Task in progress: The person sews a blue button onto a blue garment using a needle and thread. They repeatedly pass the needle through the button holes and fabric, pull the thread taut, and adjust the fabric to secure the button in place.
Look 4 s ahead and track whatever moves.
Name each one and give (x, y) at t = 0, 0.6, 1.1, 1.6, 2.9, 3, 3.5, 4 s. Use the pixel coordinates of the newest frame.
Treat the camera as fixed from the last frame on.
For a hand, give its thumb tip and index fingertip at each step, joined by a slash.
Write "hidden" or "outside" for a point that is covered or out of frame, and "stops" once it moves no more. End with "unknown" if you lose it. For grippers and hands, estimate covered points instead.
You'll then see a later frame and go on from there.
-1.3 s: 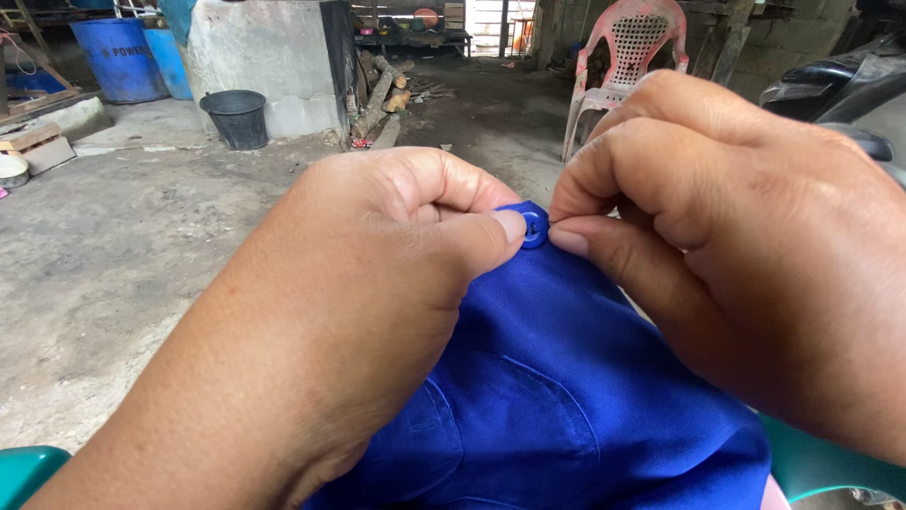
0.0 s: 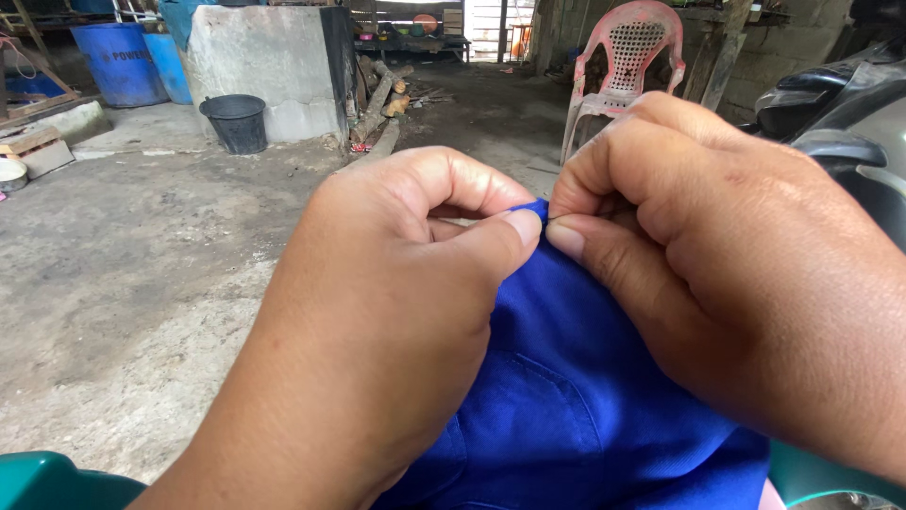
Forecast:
blue garment: (580, 390) (565, 367) (566, 371) (563, 364) (567, 383) (574, 383) (582, 396) (561, 396)
blue button: hidden (489, 200) (492, 201) (505, 198) (532, 205) (532, 207) hidden hidden
sewing needle with thread: (548, 220) (579, 220) hidden hidden (551, 216) (550, 217) hidden hidden
left hand: (531, 224)/(529, 228) (481, 197)/(477, 213) (486, 200)/(483, 212) (491, 207)/(500, 210) (497, 211)/(520, 200) (496, 207)/(522, 197) (515, 221)/(526, 212) (513, 205)/(524, 207)
right hand: (569, 242)/(585, 216) (598, 242)/(596, 222) (648, 267)/(641, 237) (745, 100)/(700, 86) (608, 229)/(587, 239) (610, 227)/(585, 237) (584, 208)/(569, 222) (581, 217)/(550, 212)

